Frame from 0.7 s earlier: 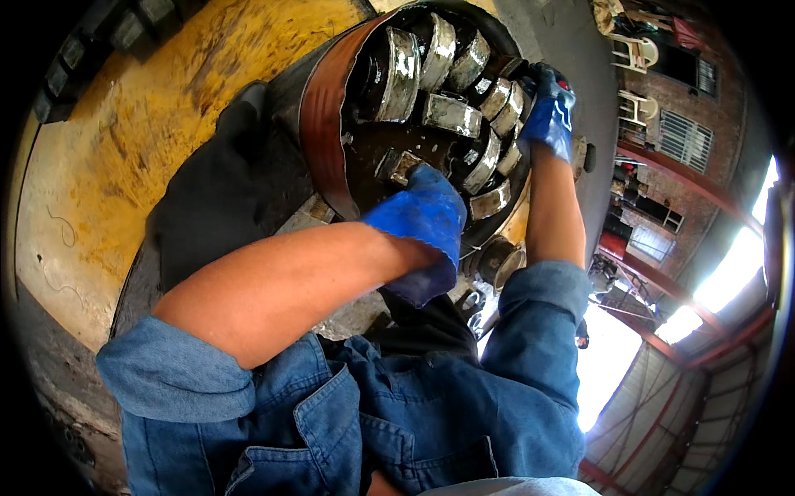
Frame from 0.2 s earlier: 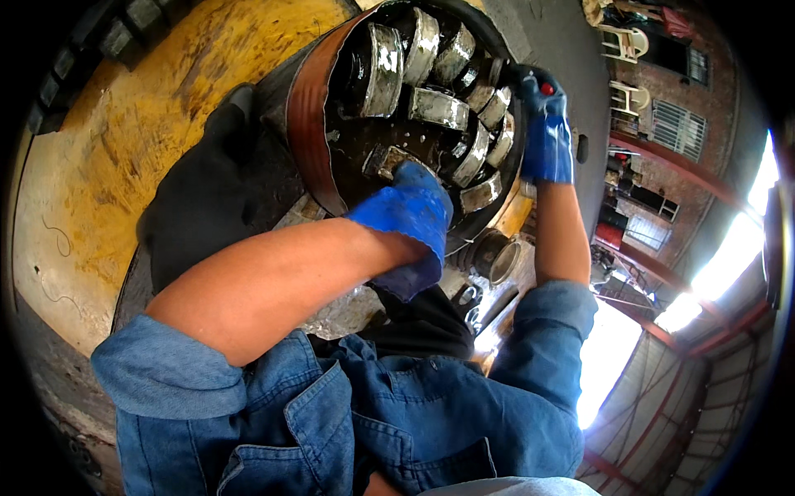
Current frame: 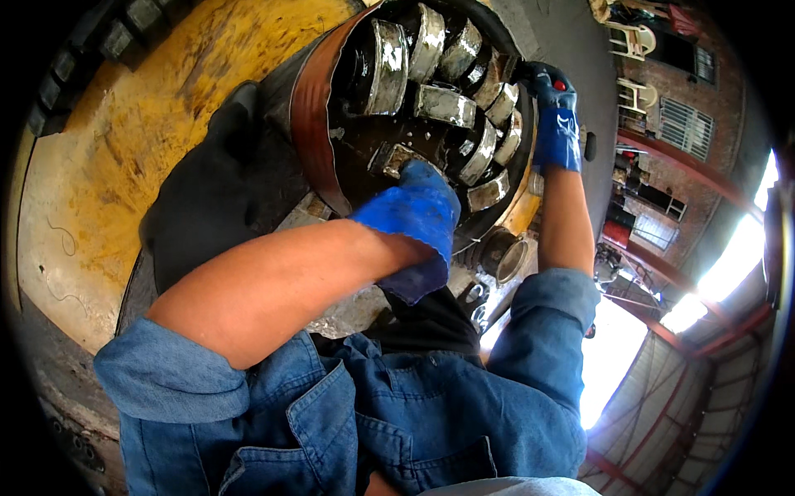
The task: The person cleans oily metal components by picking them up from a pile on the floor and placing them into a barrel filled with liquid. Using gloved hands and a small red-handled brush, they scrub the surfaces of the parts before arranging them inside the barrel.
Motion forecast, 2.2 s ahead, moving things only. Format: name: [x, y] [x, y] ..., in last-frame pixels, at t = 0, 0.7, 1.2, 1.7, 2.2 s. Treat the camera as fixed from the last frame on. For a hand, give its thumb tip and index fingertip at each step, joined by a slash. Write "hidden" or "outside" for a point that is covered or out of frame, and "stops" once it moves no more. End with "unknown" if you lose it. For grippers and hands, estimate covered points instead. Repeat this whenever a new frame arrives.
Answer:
small red-handled brush: [559, 84] [482, 157] [468, 148] [495, 199] [466, 200]
curved oily metal part: [402, 161] [425, 186] stops
left hand: [423, 217]/[425, 206] [427, 131]/[435, 111] [502, 158]/[495, 136] [465, 147]/[461, 134] [438, 133]/[448, 123]
right hand: [534, 69]/[527, 68] [463, 150]/[462, 142] [447, 139]/[447, 129] [483, 182]/[475, 172] [456, 186]/[451, 185]

